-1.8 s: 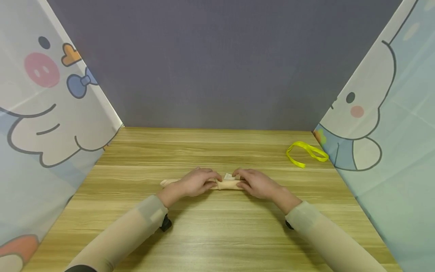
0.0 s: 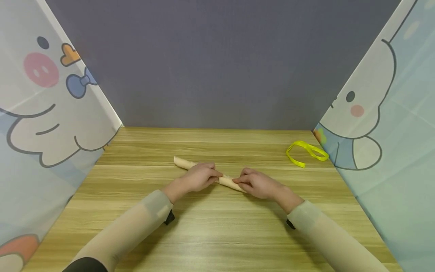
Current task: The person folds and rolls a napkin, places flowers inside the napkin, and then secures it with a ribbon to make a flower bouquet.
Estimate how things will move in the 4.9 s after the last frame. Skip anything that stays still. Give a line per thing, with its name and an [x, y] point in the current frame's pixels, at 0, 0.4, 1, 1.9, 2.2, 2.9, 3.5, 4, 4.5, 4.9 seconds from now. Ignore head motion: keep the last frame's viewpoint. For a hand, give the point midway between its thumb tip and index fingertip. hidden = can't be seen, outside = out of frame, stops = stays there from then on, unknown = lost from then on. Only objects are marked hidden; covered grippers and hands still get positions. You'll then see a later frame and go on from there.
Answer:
yellow ribbon: [307, 151] [307, 151] [307, 151] [307, 151] [307, 151] [307, 151] [306, 152] [305, 153] [286, 153] [265, 150]
left hand: [219, 181] [223, 179] [224, 187] [226, 190] [226, 191] [225, 191] [226, 190] [226, 190] [226, 192] [227, 194]
right hand: [236, 186] [234, 190] [228, 198] [233, 197] [239, 192] [305, 150] [326, 159] [322, 161] [292, 152] [269, 148]

